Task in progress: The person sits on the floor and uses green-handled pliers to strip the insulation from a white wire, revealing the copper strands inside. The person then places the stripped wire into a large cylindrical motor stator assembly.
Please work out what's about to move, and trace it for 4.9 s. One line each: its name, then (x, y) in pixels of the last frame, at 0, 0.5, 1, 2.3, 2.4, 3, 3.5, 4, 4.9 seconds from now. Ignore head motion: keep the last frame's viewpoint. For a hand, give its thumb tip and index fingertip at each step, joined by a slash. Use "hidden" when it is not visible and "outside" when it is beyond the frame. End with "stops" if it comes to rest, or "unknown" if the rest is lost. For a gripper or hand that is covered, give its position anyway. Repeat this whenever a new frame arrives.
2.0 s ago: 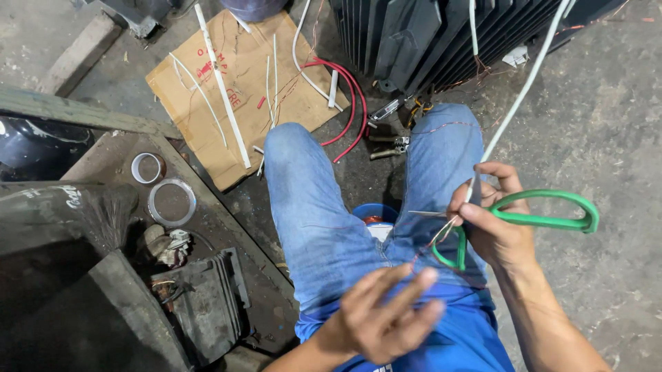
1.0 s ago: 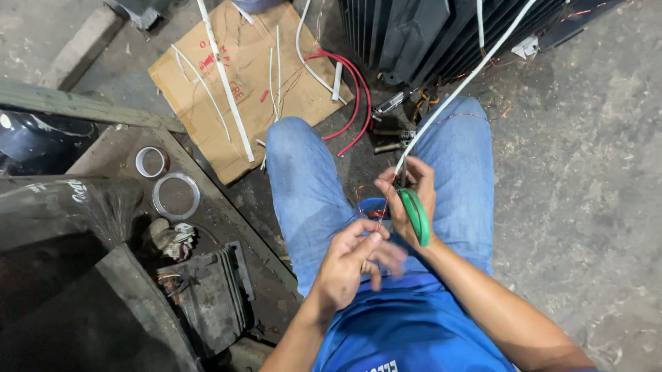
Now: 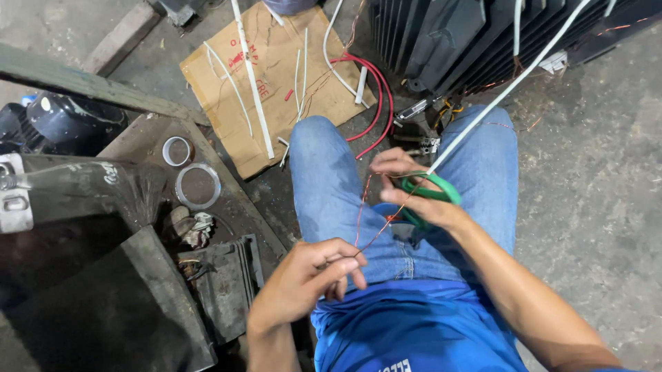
green-handled scissors: (424, 190) (409, 156) (403, 161) (371, 289) (372, 291) (441, 190) (364, 288) (373, 251) (440, 176)
white-sleeved copper wire: (455, 143) (429, 130) (414, 127) (430, 137) (433, 132) (422, 138) (420, 127) (409, 136) (424, 134)
left hand: (352, 265)/(363, 269) (338, 260)/(341, 259) (298, 243)/(304, 245) (338, 276)/(339, 279) (340, 281)/(341, 275) (337, 286)/(342, 276) (315, 260)/(317, 251) (316, 268)/(322, 262) (316, 245)/(318, 234)
right hand: (383, 196)/(373, 173) (393, 145)/(398, 141) (379, 149)/(380, 141) (357, 278)/(351, 259) (359, 275)/(353, 256) (417, 173)/(426, 175) (347, 269)/(342, 260) (357, 229)/(360, 221) (408, 165)/(416, 169)

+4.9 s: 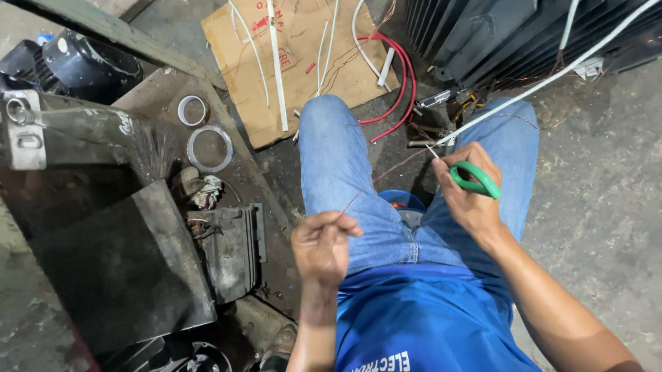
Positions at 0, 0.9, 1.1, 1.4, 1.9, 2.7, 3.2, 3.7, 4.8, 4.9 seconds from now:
green-handled scissors: (468, 176) (485, 216) (471, 207) (415, 254) (474, 201) (430, 231) (407, 254) (402, 267) (391, 271) (392, 272)
white-sleeved copper wire: (459, 130) (468, 149) (462, 146) (474, 137) (464, 146) (458, 144) (458, 143) (459, 140) stops
left hand: (331, 226)/(335, 217) (371, 284)/(372, 284) (373, 284)/(374, 282) (363, 271)/(363, 268) (368, 275)/(368, 274) (364, 267)/(363, 264) (369, 270)/(368, 265) (357, 259)/(356, 262) (327, 247)/(331, 251) (328, 250)/(331, 253)
right hand: (436, 159)/(444, 164) (464, 187)/(473, 191) (457, 183)/(466, 185) (403, 248)/(399, 236) (457, 178)/(467, 183) (420, 215)/(424, 205) (398, 234)/(397, 223) (381, 239)/(387, 232) (373, 240)/(378, 234) (368, 255)/(374, 248)

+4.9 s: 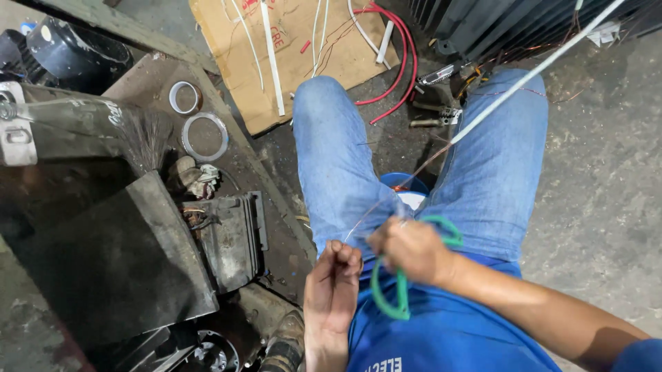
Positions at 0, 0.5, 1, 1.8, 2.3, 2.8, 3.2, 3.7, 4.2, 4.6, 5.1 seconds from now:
green-handled scissors: (399, 271) (446, 193) (458, 193) (388, 268) (390, 257) (440, 204) (433, 192) (427, 217) (386, 279) (403, 250) (441, 201)
white-sleeved copper wire: (471, 126) (451, 122) (454, 126) (462, 125) (458, 126) (469, 135) (467, 136) (463, 132) (471, 127) (463, 120) (456, 128)
left hand: (332, 247)/(336, 250) (326, 251)/(333, 255) (333, 258)/(343, 261) (344, 248)/(349, 252) (347, 255)/(351, 253) (347, 256)/(347, 244) (355, 250)/(348, 242) (344, 246)/(343, 233) (351, 253)/(350, 243) (346, 252)/(348, 238) (342, 254)/(345, 241)
right hand: (373, 253)/(380, 245) (437, 157)/(446, 157) (441, 170)/(445, 168) (371, 258)/(371, 246) (367, 239)/(375, 240) (399, 204)/(399, 187) (394, 199)/(391, 183) (393, 210)/(404, 188) (364, 252)/(370, 251) (393, 232)/(390, 210) (437, 185)/(440, 167)

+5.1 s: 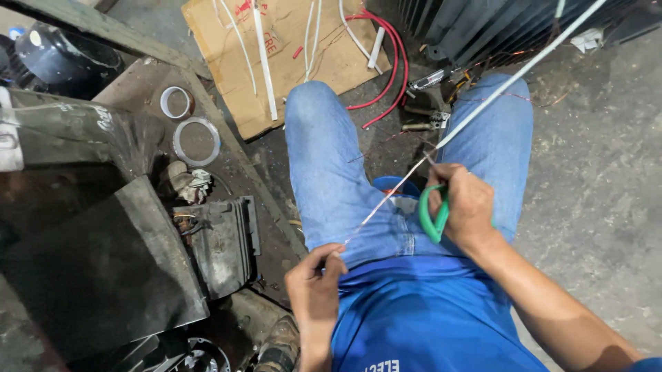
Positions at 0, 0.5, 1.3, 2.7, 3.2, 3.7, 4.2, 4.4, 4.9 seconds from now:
green-handled scissors: (439, 205) (445, 199) (371, 254) (383, 276) (408, 224) (409, 226) (430, 201) (456, 188) (430, 221)
white-sleeved copper wire: (455, 131) (451, 130) (458, 127) (469, 125) (449, 118) (458, 122) (454, 122) (455, 127) (457, 131)
right hand: (435, 188)/(438, 170) (439, 181)/(440, 166) (360, 249)/(365, 235) (358, 256)/(356, 248) (400, 210)/(395, 189) (395, 205)/(395, 191) (424, 182)/(424, 166) (443, 168)/(448, 161) (427, 208)/(424, 198)

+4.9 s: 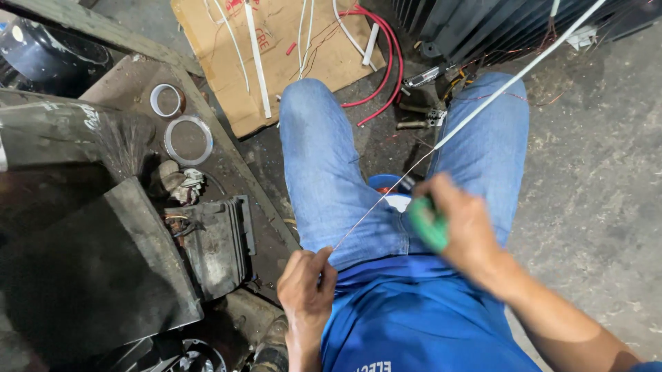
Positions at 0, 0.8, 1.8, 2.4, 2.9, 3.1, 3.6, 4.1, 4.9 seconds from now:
green-handled scissors: (426, 219) (490, 176) (498, 189) (349, 259) (421, 160) (413, 221) (377, 206) (412, 167) (361, 236)
white-sleeved copper wire: (454, 131) (486, 127) (459, 122) (453, 111) (441, 110) (432, 108) (426, 108) (431, 100) (434, 110)
left hand: (328, 261)/(332, 248) (334, 269)/(341, 260) (294, 215)/(304, 221) (296, 211)/(306, 217) (273, 227)/(280, 232) (271, 223)/(279, 229) (278, 222)/(284, 228) (285, 226)/(291, 232) (281, 217)/(289, 223)
right hand: (424, 206)/(421, 196) (468, 153)/(501, 125) (466, 157)/(493, 133) (333, 230)/(336, 223) (423, 151)/(433, 134) (405, 197)/(409, 181) (376, 184)/(376, 168) (411, 145)/(420, 120) (341, 218)/(340, 198)

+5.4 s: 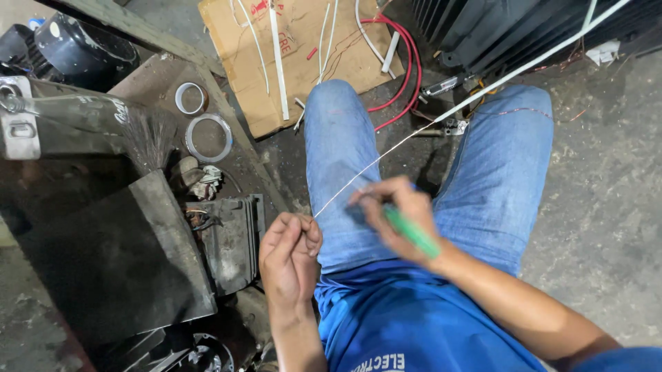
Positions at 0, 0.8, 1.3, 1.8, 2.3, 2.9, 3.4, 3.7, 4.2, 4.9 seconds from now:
green-handled scissors: (405, 225) (507, 157) (450, 180) (401, 214) (387, 236) (425, 190) (427, 192) (393, 181) (365, 214) (397, 190)
white-sleeved copper wire: (455, 110) (510, 97) (449, 101) (447, 106) (454, 104) (447, 110) (443, 102) (435, 89) (439, 94) (433, 95)
left hand: (293, 220)/(304, 228) (322, 169)/(319, 157) (301, 207)/(314, 196) (322, 239)/(332, 223) (311, 238)/(326, 227) (312, 242)/(331, 230) (306, 223)/(321, 223) (304, 210)/(315, 202) (300, 213)/(311, 202) (290, 218)/(303, 210)
right hand: (357, 201)/(361, 187) (459, 137)/(470, 113) (433, 140)/(451, 134) (392, 190)/(394, 172) (373, 212)/(377, 201) (418, 161)/(427, 151) (412, 161)/(416, 157) (382, 150)/(386, 147) (342, 188)/(349, 187) (385, 167)/(390, 150)

